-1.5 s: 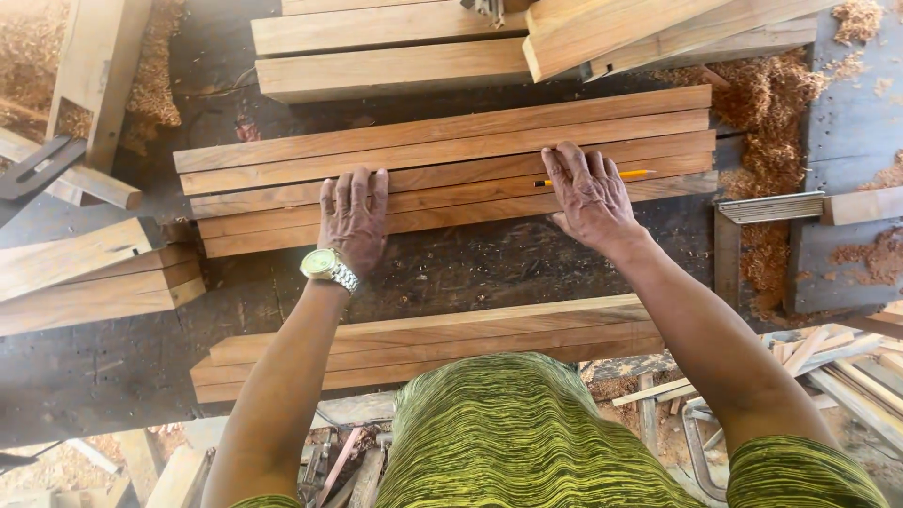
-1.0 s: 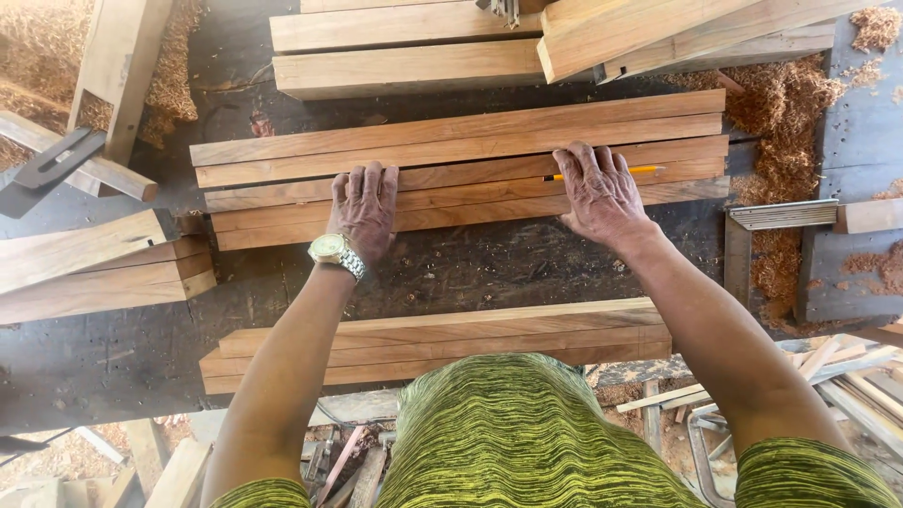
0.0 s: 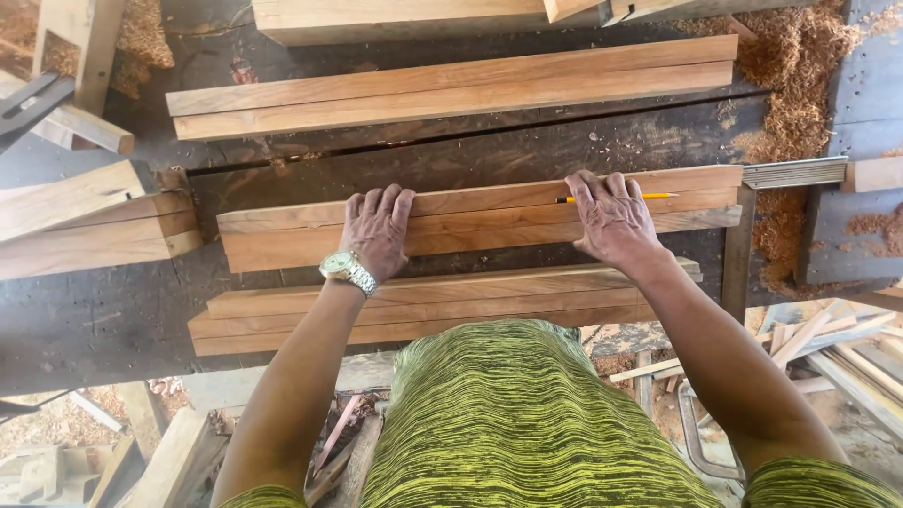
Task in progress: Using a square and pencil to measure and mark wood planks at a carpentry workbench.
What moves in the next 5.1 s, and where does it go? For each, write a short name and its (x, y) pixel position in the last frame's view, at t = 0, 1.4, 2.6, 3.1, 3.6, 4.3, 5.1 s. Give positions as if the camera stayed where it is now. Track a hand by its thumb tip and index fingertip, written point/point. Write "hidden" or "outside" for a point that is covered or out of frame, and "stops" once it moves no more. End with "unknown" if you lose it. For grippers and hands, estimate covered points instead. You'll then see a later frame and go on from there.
bundle of three reddish wood planks: (480, 219) (426, 205) (417, 206) stops
metal try square: (742, 214) (742, 224) (764, 265) (712, 223) (722, 220) stops
yellow pencil: (615, 198) (745, 292) (746, 363) (700, 307) (705, 322) (712, 313) (714, 314)
left hand: (396, 247)/(408, 191) (475, 266)/(493, 182) (577, 264)/(608, 178) (644, 183)/(698, 163) (664, 224)/(695, 167) (646, 247)/(701, 185) (643, 247)/(697, 184)
right hand: (576, 248)/(570, 176) (720, 292)/(757, 289) (720, 355)/(714, 358) (683, 305)/(674, 296) (695, 320)/(696, 298) (700, 310)/(703, 283) (702, 309)/(705, 283)

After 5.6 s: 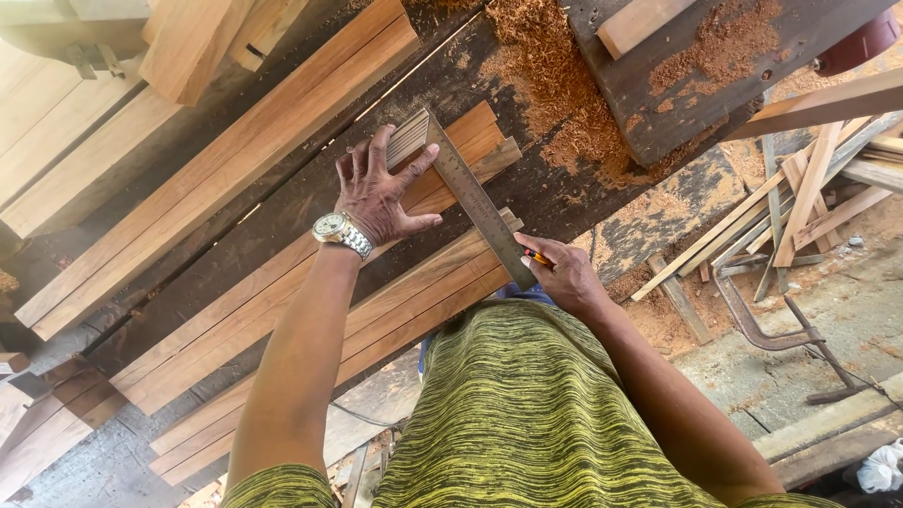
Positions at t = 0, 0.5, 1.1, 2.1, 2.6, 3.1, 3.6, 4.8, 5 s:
yellow pencil: (539, 258) (594, 227) (490, 176) (480, 168) (494, 189) (504, 200) (483, 163) (509, 194) (525, 188)
right hand: (524, 262)/(518, 233) (568, 210)/(567, 196) (488, 183)/(483, 159) (482, 180)/(473, 154) (503, 201)/(488, 174) (510, 215)/(497, 187) (483, 174)/(475, 148) (510, 209)/(499, 183) (525, 202)/(514, 174)

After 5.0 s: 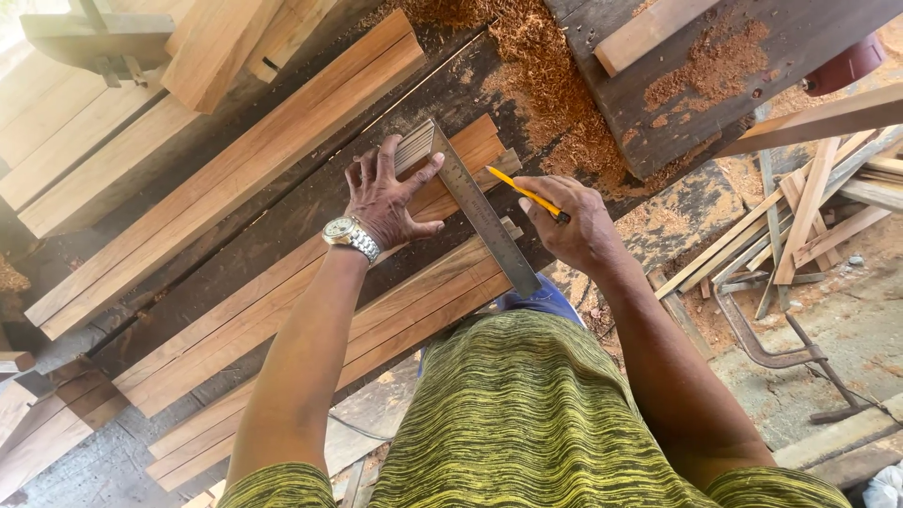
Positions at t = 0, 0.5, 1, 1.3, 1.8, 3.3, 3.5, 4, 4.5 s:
yellow pencil: (526, 193) (532, 193) (527, 197) (525, 197) (523, 195) (497, 175) (503, 186) (510, 192) (486, 157)
right hand: (526, 207)/(516, 180) (530, 204)/(521, 178) (524, 207)/(518, 182) (524, 208)/(514, 182) (522, 207)/(513, 182) (496, 185)/(486, 162) (506, 200)/(494, 174) (511, 205)/(502, 180) (482, 164)/(478, 145)

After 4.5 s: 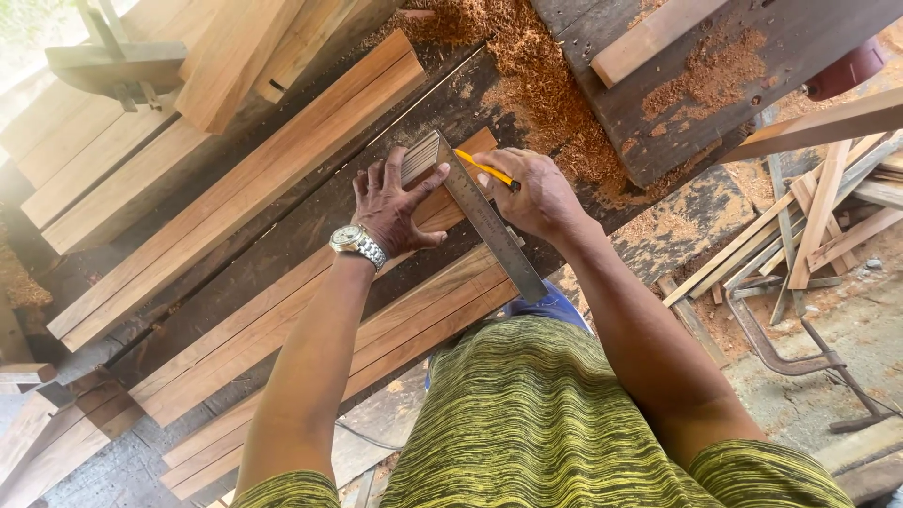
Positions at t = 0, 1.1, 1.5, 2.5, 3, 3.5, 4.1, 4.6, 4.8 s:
yellow pencil: (487, 168) (561, 194) (568, 195) (564, 196) (561, 196) (545, 193) (515, 163) (518, 158) (523, 166)
left hand: (441, 246)/(448, 171) (448, 247)/(451, 169) (459, 241)/(462, 160) stops
right hand: (482, 176)/(478, 157) (556, 208)/(547, 181) (563, 208)/(557, 181) (559, 210)/(554, 182) (555, 209)/(551, 181) (539, 207)/(533, 180) (508, 174)/(501, 149) (512, 170)/(503, 146) (517, 178)/(507, 157)

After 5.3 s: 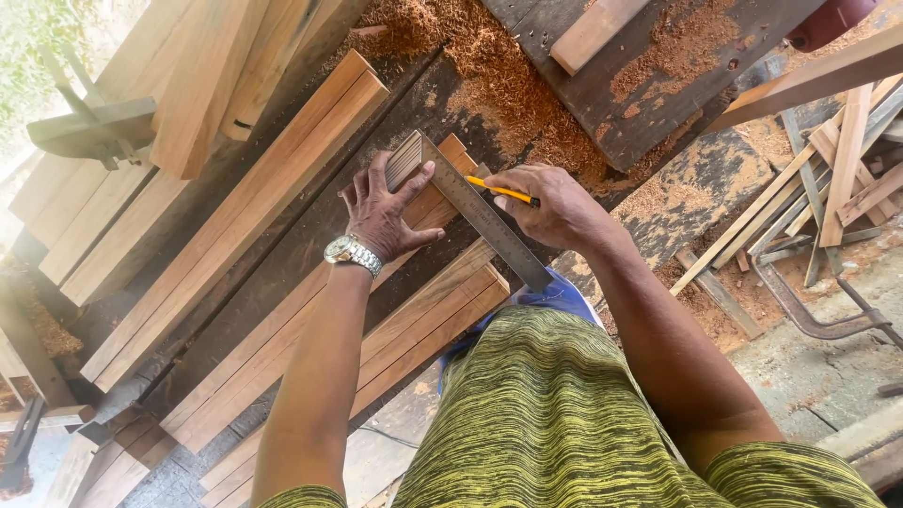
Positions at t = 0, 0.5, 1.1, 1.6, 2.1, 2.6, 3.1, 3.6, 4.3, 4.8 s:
metal try square: (467, 199) (467, 197) (472, 196) (472, 196) (472, 195) (471, 196) (471, 195) (471, 196) (471, 197) (415, 228)
yellow pencil: (501, 190) (519, 171) (528, 178) (523, 184) (519, 183) (478, 164) (483, 164) (502, 185) (570, 181) (645, 200)
left hand: (441, 246)/(434, 170) (440, 246)/(434, 169) (438, 245)/(438, 166) (439, 248)/(438, 168) (439, 247)/(438, 166) (438, 246)/(438, 166) (438, 246)/(438, 166) (439, 246)/(438, 167) (438, 209)/(405, 139) (361, 259)/(353, 260)
right hand: (503, 206)/(487, 181) (515, 183)/(501, 164) (524, 189)/(512, 165) (518, 195)/(505, 173) (514, 195)/(502, 171) (473, 177)/(462, 154) (480, 178)/(468, 154) (505, 198)/(488, 179) (560, 195)/(550, 171) (629, 182)/(626, 194)

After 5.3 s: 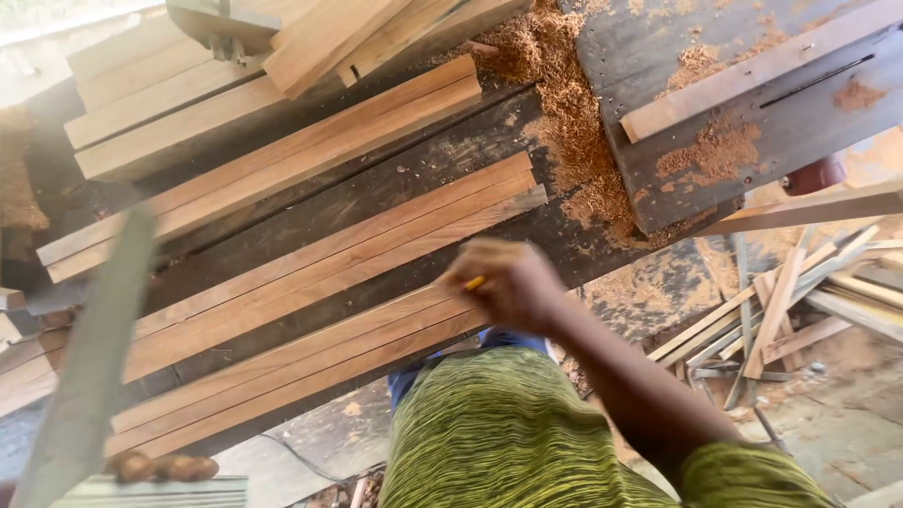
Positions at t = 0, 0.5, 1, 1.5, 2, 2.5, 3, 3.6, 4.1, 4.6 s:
metal try square: (88, 381) (111, 435) (188, 354) (190, 339) (193, 346) stops
yellow pencil: (476, 282) (263, 382) (229, 274) (225, 245) (207, 258) (201, 257) stops
left hand: (134, 474)/(175, 413) (166, 404)/(118, 400) (164, 406)/(141, 362) (200, 312)/(180, 279) (201, 308)/(176, 273) (211, 312)/(177, 272) (205, 309)/(174, 273) (211, 314)/(174, 273) stops
right hand: (448, 283)/(451, 289) (248, 419)/(243, 389) (213, 290)/(214, 280) (210, 262)/(215, 255) (199, 280)/(203, 271) stops

